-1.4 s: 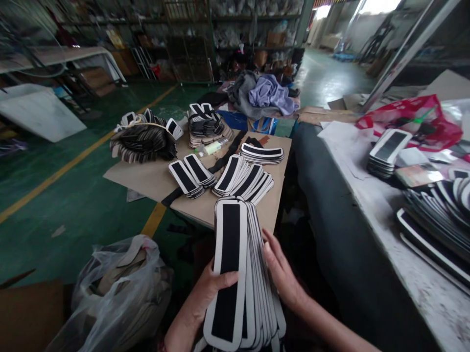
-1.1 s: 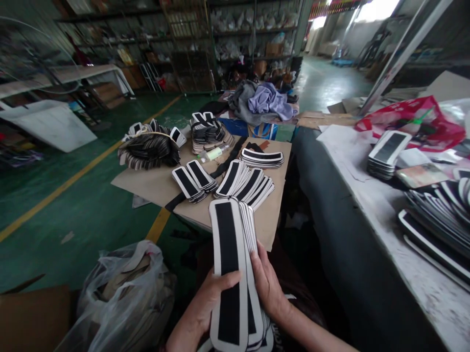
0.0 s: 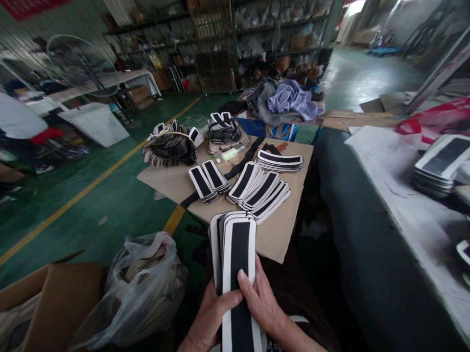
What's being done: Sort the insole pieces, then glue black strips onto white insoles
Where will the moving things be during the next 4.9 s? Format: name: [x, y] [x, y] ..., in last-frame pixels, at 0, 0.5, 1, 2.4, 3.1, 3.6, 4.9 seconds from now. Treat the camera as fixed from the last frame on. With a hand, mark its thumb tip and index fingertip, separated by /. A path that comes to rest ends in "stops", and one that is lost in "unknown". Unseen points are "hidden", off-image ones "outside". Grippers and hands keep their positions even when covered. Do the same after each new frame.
thick stack of beige-backed insoles with black strips: [236, 279] [221, 276] [211, 270] [208, 258] [215, 259] [226, 254] [225, 256]
left hand: [243, 290]/[238, 271] [228, 296]/[215, 272] [215, 290]/[203, 268] [209, 279]/[196, 260] [215, 279]/[202, 259] [218, 272]/[204, 252] [225, 275]/[206, 263]
right hand: [241, 274]/[245, 246] [253, 258]/[248, 233] [241, 275]/[247, 250] [245, 258]/[245, 251] [253, 252]/[256, 244] [262, 255]/[263, 230] [262, 256]/[264, 243]

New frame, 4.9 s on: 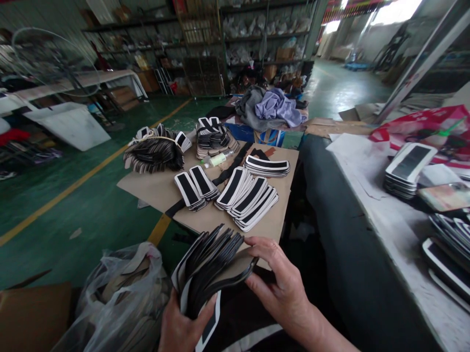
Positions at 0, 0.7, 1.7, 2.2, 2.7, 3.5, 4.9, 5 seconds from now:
right hand: [246, 271]/[248, 257] [250, 270]/[252, 257] [244, 274]/[248, 240] [242, 273]/[244, 246] [235, 274]/[240, 252] [235, 272]/[239, 252] [236, 277]/[240, 249] [235, 278]/[240, 250]

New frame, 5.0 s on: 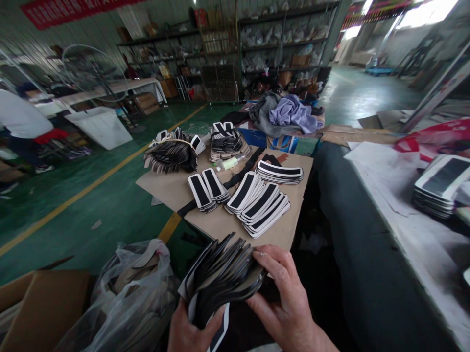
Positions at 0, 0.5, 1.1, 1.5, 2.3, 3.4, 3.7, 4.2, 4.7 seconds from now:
thick stack of beige-backed insoles with black strips: [219, 278] [219, 280] [226, 284] [238, 308] [236, 308] [237, 312] [236, 314] stops
left hand: [219, 300]/[203, 285] [219, 303]/[203, 283] [221, 309]/[206, 292] [224, 342]/[215, 314] [228, 338]/[216, 314] [225, 344]/[217, 313] [225, 347]/[216, 314] stops
right hand: [248, 285]/[254, 256] [246, 292]/[254, 262] [252, 291]/[255, 260] [262, 326]/[260, 293] [250, 321]/[252, 292] [254, 325]/[251, 291] [250, 325]/[248, 294] [251, 328]/[243, 296] [255, 333]/[249, 303]

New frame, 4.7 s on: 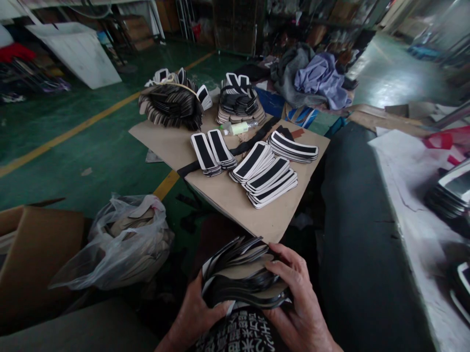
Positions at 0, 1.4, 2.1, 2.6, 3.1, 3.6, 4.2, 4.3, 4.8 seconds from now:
thick stack of beige-backed insoles with black strips: [242, 276] [251, 287] hidden hidden [268, 197] [277, 159] [269, 144] [267, 140] [254, 134]
few beige-backed insole pieces: hidden hidden hidden hidden hidden [258, 168] [251, 148] [252, 142] [252, 142]
left hand: [224, 298]/[216, 267] [223, 308]/[221, 267] unknown

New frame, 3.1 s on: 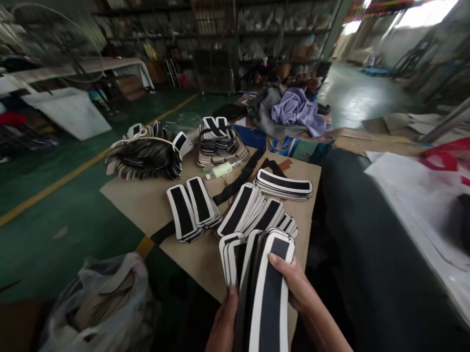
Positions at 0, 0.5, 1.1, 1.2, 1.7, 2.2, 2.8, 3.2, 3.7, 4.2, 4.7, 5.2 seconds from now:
thick stack of beige-backed insoles with black strips: [264, 291] [269, 216] [255, 202] [252, 199] [232, 199] [221, 187] [217, 182] [216, 174] [206, 165] [215, 167] [212, 176] [222, 184]
few beige-backed insole pieces: hidden [248, 223] [235, 207] [235, 195] stops
left hand: [241, 291]/[241, 279] [248, 221]/[252, 232] [232, 203]/[233, 209] [238, 199]/[239, 203] [236, 211]/[243, 210] [218, 174]/[219, 181] [216, 175]/[214, 179] [214, 169]/[212, 173] unknown
right hand: [272, 255]/[269, 250] [268, 182]/[272, 190] [254, 174]/[260, 180] [250, 175]/[255, 181] [235, 171]/[232, 175] [217, 174]/[221, 179] [210, 170]/[213, 175] [210, 161]/[211, 166] [194, 174]/[209, 166] [211, 166]/[212, 167] unknown

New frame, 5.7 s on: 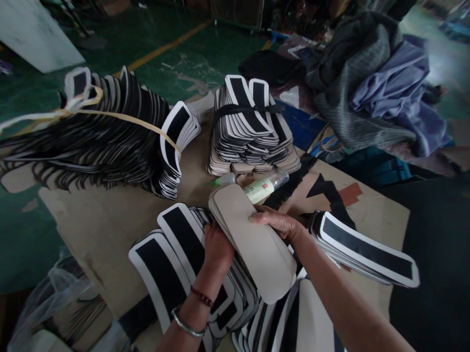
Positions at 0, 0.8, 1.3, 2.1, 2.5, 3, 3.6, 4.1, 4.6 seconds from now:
thick stack of beige-backed insoles with black strips: [253, 241] [243, 238] [244, 235] [251, 238] [246, 237] [246, 232] [246, 227] [245, 229] [274, 222]
clear plastic bottle with green label: [261, 189] [261, 189] [261, 189] [234, 175] [190, 174] stops
left hand: [234, 233]/[237, 228] [224, 259]/[226, 250] [251, 257]/[233, 223] [259, 258]/[240, 218] [257, 257]/[237, 219] [258, 258]/[236, 222] [248, 267]/[246, 268] [247, 266]/[247, 254] [248, 260]/[246, 259]
right hand: [253, 221]/[241, 213] [237, 220]/[233, 209] unknown

